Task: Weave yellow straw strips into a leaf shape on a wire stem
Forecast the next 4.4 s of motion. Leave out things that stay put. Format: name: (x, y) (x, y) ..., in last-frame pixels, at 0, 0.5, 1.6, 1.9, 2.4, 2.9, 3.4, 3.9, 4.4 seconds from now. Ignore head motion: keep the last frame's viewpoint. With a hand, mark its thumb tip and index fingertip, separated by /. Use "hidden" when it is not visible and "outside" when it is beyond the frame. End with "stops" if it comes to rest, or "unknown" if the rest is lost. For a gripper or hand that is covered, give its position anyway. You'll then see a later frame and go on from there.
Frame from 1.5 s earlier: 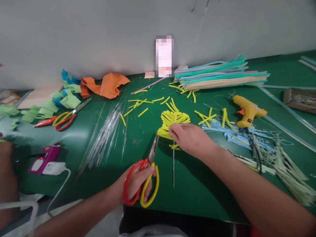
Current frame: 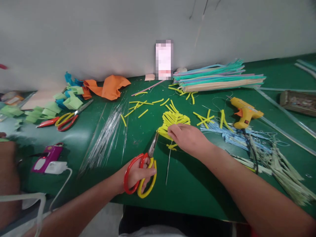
scissors with red and yellow handles: (147, 160) (145, 158) (145, 122) (144, 116) (145, 120) (143, 119) stops
yellow woven leaf on wire stem: (173, 126) (173, 126) (174, 128) (174, 128) (173, 127) (170, 124) (166, 122) stops
left hand: (156, 170)/(149, 173) (154, 167)/(139, 176) (150, 124)/(149, 129) (142, 119)/(135, 121) (143, 122)/(139, 118) (176, 146)/(171, 140) (173, 142)/(165, 139) (163, 135)/(164, 137) (162, 135)/(163, 136)
right hand: (168, 132)/(169, 135) (168, 131)/(170, 135) (195, 117)/(194, 113) (182, 134)/(191, 135) (184, 131)/(184, 131) (179, 124)/(179, 127) (181, 129)/(175, 126) (176, 129)/(174, 124) (176, 131)/(179, 136)

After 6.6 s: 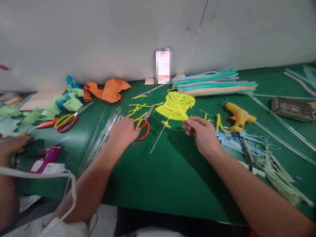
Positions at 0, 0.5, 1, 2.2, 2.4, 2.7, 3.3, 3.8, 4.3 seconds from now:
scissors with red and yellow handles: (144, 121) (141, 117) (147, 121) (164, 137) (165, 137) (165, 136) (164, 134) (141, 118) (141, 118)
yellow woven leaf on wire stem: (176, 107) (182, 104) (185, 102) (186, 104) (186, 105) (187, 105) (184, 106) (171, 110) (168, 113)
left hand: (136, 126)/(129, 126) (134, 128)/(129, 123) (141, 132)/(139, 119) (160, 145)/(155, 141) (161, 144)/(156, 141) (162, 143)/(155, 142) (159, 141)/(155, 139) (139, 122)/(132, 122) (151, 124)/(149, 121)
right hand: (185, 120)/(185, 122) (182, 119)/(183, 119) (183, 118)/(182, 118) (180, 120)/(181, 122) (180, 120)/(182, 122) (181, 120)/(183, 122) (182, 120)/(183, 123) (184, 125)/(185, 124) (181, 126)/(183, 126)

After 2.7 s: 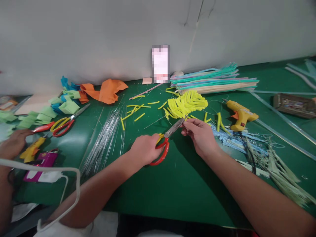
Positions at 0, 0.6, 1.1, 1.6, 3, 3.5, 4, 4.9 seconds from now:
scissors with red and yellow handles: (164, 138) (163, 136) (139, 120) stops
yellow woven leaf on wire stem: (186, 105) (183, 106) (170, 110) (167, 114) hidden (169, 128) stops
left hand: (162, 145)/(155, 143) (159, 143)/(154, 141) (137, 123)/(131, 124) (150, 126)/(148, 122) (130, 116)/(131, 115) (165, 88)/(164, 86) (168, 88)/(167, 86) (166, 88)/(167, 86)

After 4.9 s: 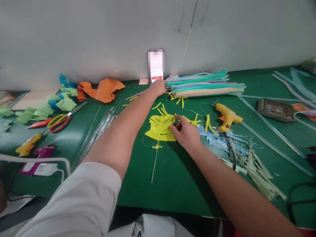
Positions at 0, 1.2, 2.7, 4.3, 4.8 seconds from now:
teal and peach pipe cleaner bundle: (207, 90) (207, 90) hidden (209, 97) (209, 97)
left hand: (161, 89)/(162, 88) (168, 90)/(167, 81) unknown

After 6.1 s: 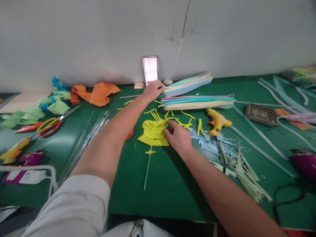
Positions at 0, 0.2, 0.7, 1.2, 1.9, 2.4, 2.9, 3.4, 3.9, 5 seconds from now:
pastel multicolor pipe cleaner bundle: (188, 85) (188, 85) (188, 83) (193, 89) (194, 88) (194, 88) (193, 89) (194, 88) (193, 88) (191, 91)
left hand: (162, 87)/(163, 87) (161, 87)/(165, 85) (171, 80)/(171, 79) (180, 89)/(180, 91) (177, 97)/(187, 91) (180, 93)/(184, 94) (178, 96)/(182, 99) (177, 102)/(179, 102) (177, 101)/(179, 102) (96, 94)/(101, 93)
right hand: (164, 129)/(164, 122) (163, 128)/(163, 122) (163, 128)/(163, 122) (164, 128)/(164, 123) (164, 129)/(164, 122) (164, 129)/(164, 122) (176, 114)/(180, 105) (183, 98)/(185, 95) (184, 103)/(185, 95) (183, 103)/(182, 97)

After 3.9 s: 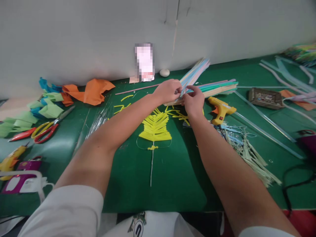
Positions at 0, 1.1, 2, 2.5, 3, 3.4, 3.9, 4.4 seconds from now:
long yellow pipe cleaner: hidden (139, 106) (155, 142) stops
left hand: (176, 92)/(178, 92) (81, 84)/(87, 83) (168, 91)/(173, 87) (169, 88)/(175, 84) (174, 91)/(176, 88) (175, 80)/(174, 88) (175, 90)/(175, 89) (173, 88)/(174, 87)
right hand: (183, 93)/(184, 84) (183, 94)/(181, 87) (177, 90)/(181, 84) (178, 87)/(185, 81) (187, 86)/(185, 82) stops

